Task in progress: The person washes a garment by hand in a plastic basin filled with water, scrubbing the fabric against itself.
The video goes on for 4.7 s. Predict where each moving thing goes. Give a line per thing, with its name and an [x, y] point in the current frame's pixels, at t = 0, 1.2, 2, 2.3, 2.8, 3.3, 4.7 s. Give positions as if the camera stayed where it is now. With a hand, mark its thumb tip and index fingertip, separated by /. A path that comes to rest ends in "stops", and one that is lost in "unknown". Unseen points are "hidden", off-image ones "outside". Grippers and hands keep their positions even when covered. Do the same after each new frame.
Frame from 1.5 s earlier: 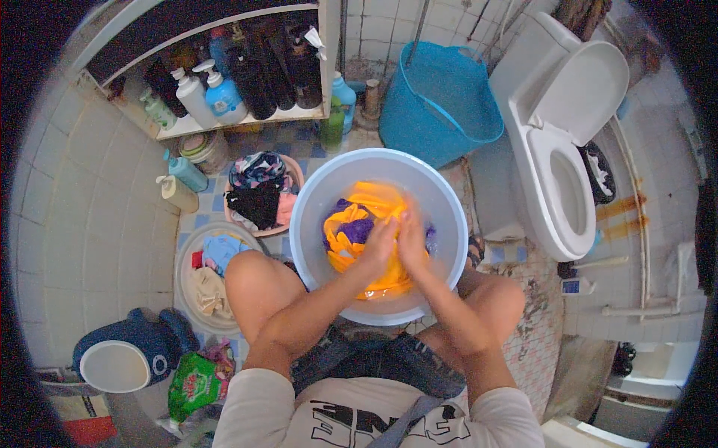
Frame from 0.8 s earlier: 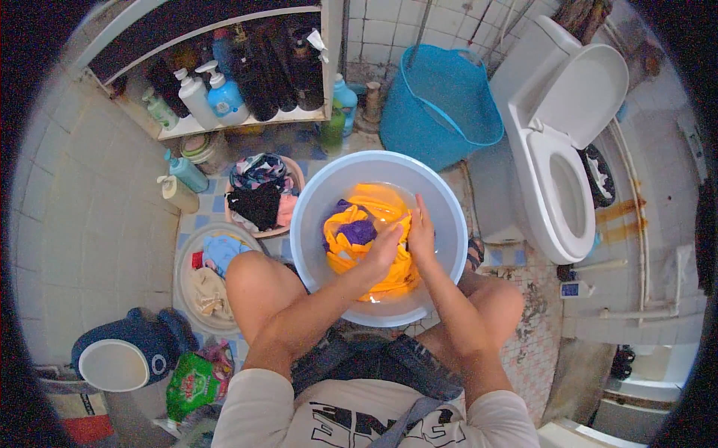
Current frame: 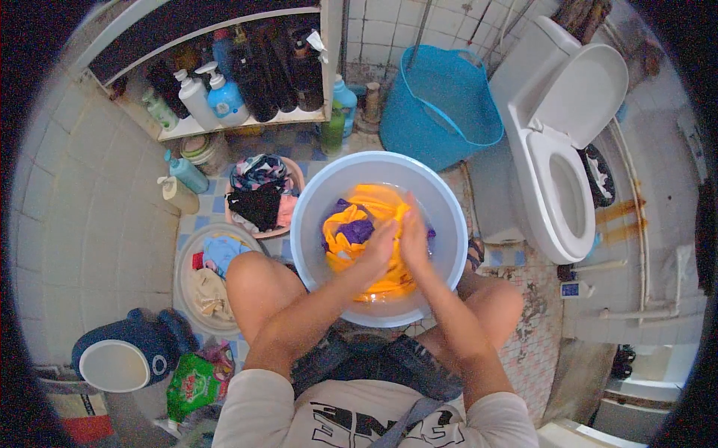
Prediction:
left hand: [392, 220]/[403, 216] [380, 213]/[390, 208] [370, 210]/[379, 205] [381, 216]/[389, 216] [391, 214]/[385, 209] [369, 187]/[365, 184] [389, 218]/[398, 215]
right hand: [399, 218]/[402, 201] [388, 228]/[389, 207] [374, 238]/[375, 216] [397, 218]/[396, 202] [422, 201]/[412, 197] [396, 233]/[405, 220] [395, 224]/[402, 204]

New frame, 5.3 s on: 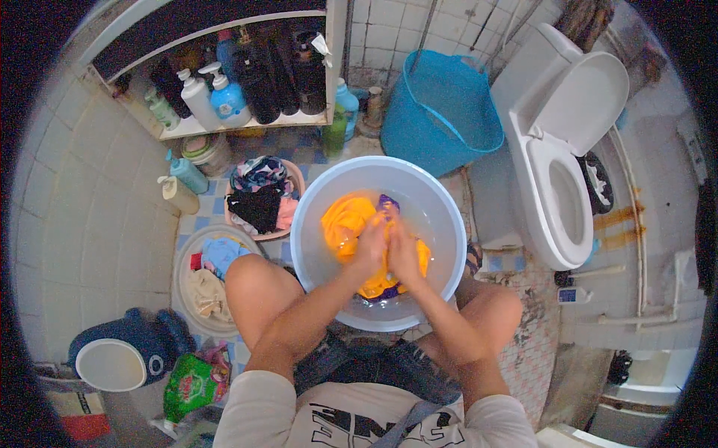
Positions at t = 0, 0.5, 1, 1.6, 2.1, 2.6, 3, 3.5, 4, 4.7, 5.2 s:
left hand: [385, 222]/[390, 212] [383, 222]/[392, 221] [369, 205]/[375, 208] [380, 219]/[386, 219] [382, 224]/[393, 222] [389, 223]/[397, 220] [383, 225]/[392, 224] [385, 226]/[396, 225] [386, 220]/[396, 221] [391, 231]/[379, 217] [352, 197]/[351, 197]
right hand: [399, 230]/[398, 212] [391, 237]/[389, 217] [421, 216]/[410, 212] [385, 238]/[383, 232] [397, 232]/[394, 218] [412, 223]/[410, 211] [399, 229]/[395, 215] [407, 222]/[402, 213] [417, 222]/[410, 212] [409, 220]/[412, 214] [417, 232]/[415, 233]

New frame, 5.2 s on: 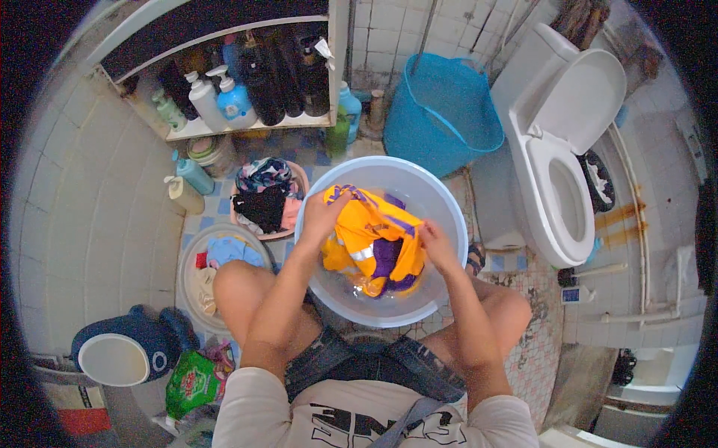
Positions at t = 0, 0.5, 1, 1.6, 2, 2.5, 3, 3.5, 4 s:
yellow and purple jersey: [374, 239] [375, 234] [379, 240] [380, 242] [381, 242] [380, 241] [389, 243] [376, 240] [379, 242]
left hand: [352, 195]/[351, 195] [346, 193]/[348, 191] [376, 218]/[388, 223] [386, 219]/[387, 216] [385, 252]/[381, 228] [381, 239]/[378, 211] [389, 237]/[390, 224] [398, 223]/[405, 218] [382, 214]/[394, 213]
right hand: [417, 230]/[415, 231] [419, 230]/[421, 222] [374, 247]/[379, 234] [404, 229]/[400, 216] [388, 252]/[395, 229] [400, 249]/[404, 232] [430, 220]/[428, 218] [406, 210]/[412, 195] [395, 220]/[399, 202]

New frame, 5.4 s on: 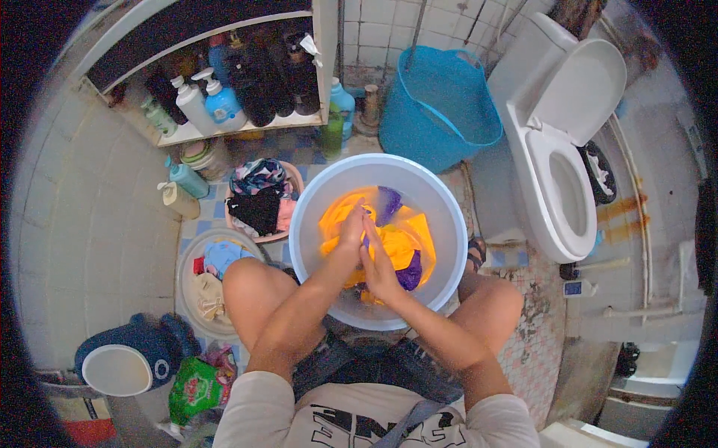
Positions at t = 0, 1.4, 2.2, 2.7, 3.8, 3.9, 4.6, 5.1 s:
left hand: [363, 207]/[377, 209] [383, 221]/[398, 216] [381, 216]/[375, 212] [337, 189]/[346, 188] [370, 202]/[377, 198] [388, 212]/[399, 207] [368, 206]/[380, 205] [373, 210]/[387, 212]
right hand: [371, 240]/[375, 215] [394, 223]/[397, 202] [413, 203]/[404, 211] [382, 232]/[394, 221] [372, 235]/[382, 206] [390, 221]/[402, 197] [373, 242]/[379, 212] [381, 234]/[387, 208]

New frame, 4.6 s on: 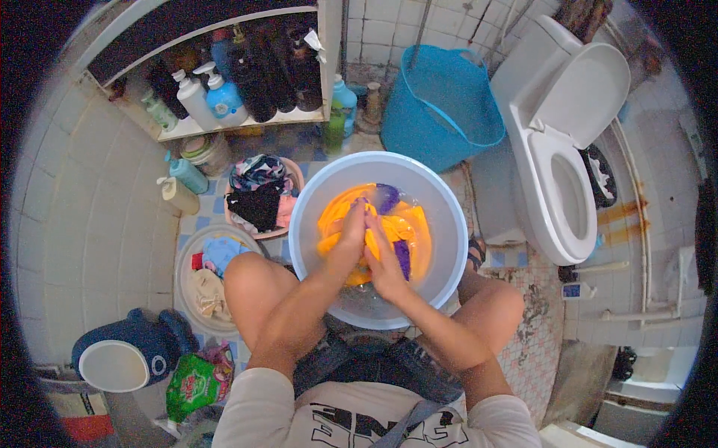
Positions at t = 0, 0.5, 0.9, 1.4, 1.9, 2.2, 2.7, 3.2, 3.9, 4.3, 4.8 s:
left hand: [371, 204]/[383, 203] [376, 208]/[389, 211] [375, 210]/[387, 210] [369, 209]/[381, 206] [376, 212]/[388, 211] [373, 204]/[388, 203] [367, 208]/[380, 206] [367, 208]/[380, 209] [381, 214]/[396, 212] stops
right hand: [375, 240]/[382, 210] [384, 232]/[390, 207] [373, 241]/[378, 214] [378, 237]/[377, 214] [384, 233]/[386, 212] [379, 240]/[384, 213] [377, 242]/[379, 216] [374, 242]/[376, 216] [414, 216]/[411, 204] [416, 214]/[413, 205] [412, 219]/[412, 209]

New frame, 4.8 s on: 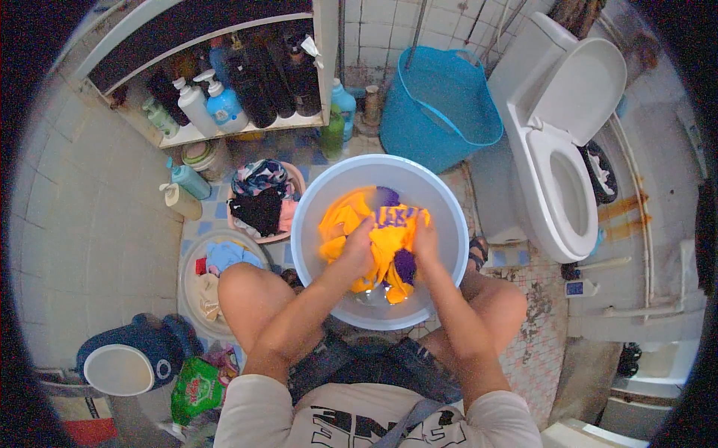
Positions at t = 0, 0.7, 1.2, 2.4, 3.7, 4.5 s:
left hand: [377, 215]/[395, 215] [389, 227]/[381, 216] [340, 191]/[345, 189] [370, 207]/[388, 212] [381, 223]/[395, 224] [372, 223]/[391, 223]
right hand: [411, 220]/[411, 210] [408, 212]/[405, 208] [402, 233]/[404, 231] [367, 248]/[369, 223] [424, 213]/[419, 203] [390, 230]/[389, 210]

